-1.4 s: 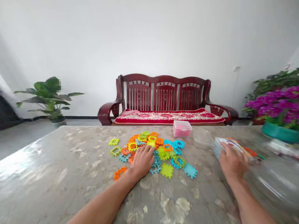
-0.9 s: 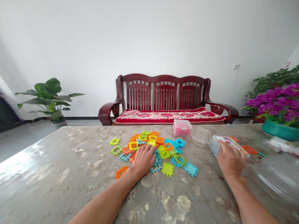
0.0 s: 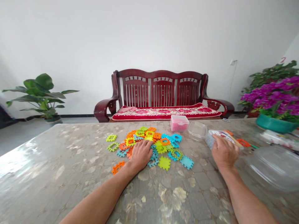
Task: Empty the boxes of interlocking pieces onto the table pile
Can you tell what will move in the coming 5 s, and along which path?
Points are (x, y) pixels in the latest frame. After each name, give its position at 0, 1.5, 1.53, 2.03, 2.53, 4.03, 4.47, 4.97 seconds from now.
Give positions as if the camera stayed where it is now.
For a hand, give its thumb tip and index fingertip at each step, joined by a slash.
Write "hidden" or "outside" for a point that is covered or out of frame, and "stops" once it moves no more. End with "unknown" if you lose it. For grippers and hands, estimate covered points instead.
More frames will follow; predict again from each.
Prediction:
clear hinged box with picture label: (221, 139) (221, 139) (221, 139) (220, 139) (217, 142) (216, 145) (210, 148) (197, 153)
right hand: (217, 141)/(214, 136) (217, 140)/(211, 135) (217, 140)/(211, 135) (215, 140)/(210, 134) (215, 140)/(215, 136) (211, 146)/(214, 139) (211, 135)/(215, 132) unknown

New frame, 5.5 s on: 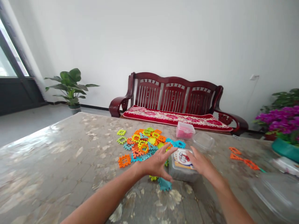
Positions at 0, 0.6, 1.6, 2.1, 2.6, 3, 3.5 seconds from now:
clear hinged box with picture label: (184, 165) (171, 162) (167, 157) (167, 155) (168, 156) (171, 160) (173, 159)
left hand: (172, 186)/(177, 150) (166, 174)/(171, 153) (166, 156)/(168, 145) (167, 151)/(166, 143) (168, 153)/(167, 143) (169, 163)/(165, 138) (169, 173)/(163, 137)
right hand: (187, 151)/(188, 148) (176, 172)/(171, 159) (171, 154)/(163, 145) (171, 150)/(163, 143) (172, 149)/(165, 143) (179, 147)/(175, 143) (179, 139)/(178, 141)

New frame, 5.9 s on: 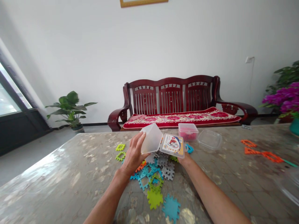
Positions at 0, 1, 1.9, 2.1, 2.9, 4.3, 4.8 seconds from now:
clear hinged box with picture label: (158, 141) (178, 142) (237, 156) (237, 157) (234, 157) stops
small clear hinged box: (188, 132) (188, 132) (188, 132) (188, 132) (186, 132) hidden (168, 151)
red interlocking pieces: (188, 134) (188, 134) (188, 134) (188, 134) (184, 134) hidden (168, 153)
left hand: (149, 150)/(145, 134) (151, 143)/(151, 135) (136, 148)/(137, 145) (137, 149)/(139, 146) (139, 152)/(143, 150) (140, 152)/(143, 151) (168, 163)/(155, 136)

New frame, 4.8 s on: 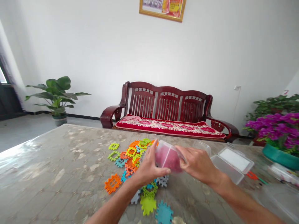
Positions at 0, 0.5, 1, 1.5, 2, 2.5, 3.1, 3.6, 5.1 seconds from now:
small clear hinged box: (168, 157) (164, 162) (163, 162) (165, 164) (171, 169) (148, 151) (137, 149) (135, 141) (152, 140)
red interlocking pieces: (169, 159) (165, 163) (164, 164) (164, 165) (170, 167) (147, 148) (139, 156) (140, 151) (133, 168)
left hand: (168, 168)/(156, 140) (167, 167)/(155, 146) (166, 166)/(155, 146) (165, 165)/(154, 147) (168, 178)/(158, 144) (141, 164)/(146, 133) (125, 155)/(141, 139) (132, 152)/(128, 131) (145, 144)/(135, 133)
right hand: (184, 156)/(176, 148) (177, 161)/(171, 156) (173, 162)/(165, 152) (173, 156)/(165, 150) (185, 142)/(181, 139) (167, 134)/(166, 136) (155, 146)/(152, 144) (158, 143)/(156, 143) (170, 133)/(167, 132)

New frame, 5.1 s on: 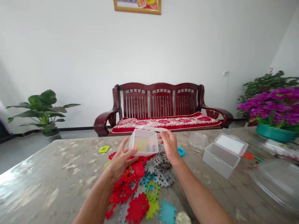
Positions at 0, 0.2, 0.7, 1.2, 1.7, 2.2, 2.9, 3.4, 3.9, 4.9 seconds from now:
clear hinged box with picture label: (223, 157) (223, 157) (223, 157) (223, 157) (223, 157) (223, 157) (223, 157) (223, 157) (223, 157) (212, 144)
small clear hinged box: (145, 141) (153, 142) (151, 142) (177, 127) (187, 129) (193, 129) stops
small clear plastic tub: (198, 141) (198, 141) (198, 141) (198, 141) (198, 141) (198, 141) (214, 137) (239, 136) (285, 165) (296, 172)
left hand: (137, 147)/(128, 137) (147, 151)/(139, 141) (147, 149)/(144, 144) (137, 146)/(131, 140) (134, 150)/(129, 143) (134, 150)/(129, 144) (124, 152)/(124, 145) (123, 153)/(123, 148) stops
right hand: (162, 131)/(161, 130) (165, 127)/(165, 127) (157, 153)/(155, 151) (175, 134)/(175, 133) (186, 133)/(186, 134) (191, 135)/(192, 131) (204, 139)/(202, 136) (236, 138)/(234, 137) (288, 168)/(280, 166) (215, 151)/(212, 150)

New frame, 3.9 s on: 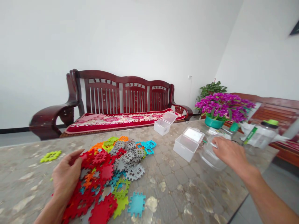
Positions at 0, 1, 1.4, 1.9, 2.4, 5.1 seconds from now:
clear hinged box with picture label: (187, 146) (176, 135) (176, 131) (183, 130) stops
small clear hinged box: (164, 125) (164, 125) (164, 125) (163, 124) (172, 125) (172, 126)
right hand: (217, 145)/(214, 145) (179, 140)/(177, 140) (173, 136)/(172, 131) (163, 131)/(161, 130) (172, 131)/(167, 130) unknown

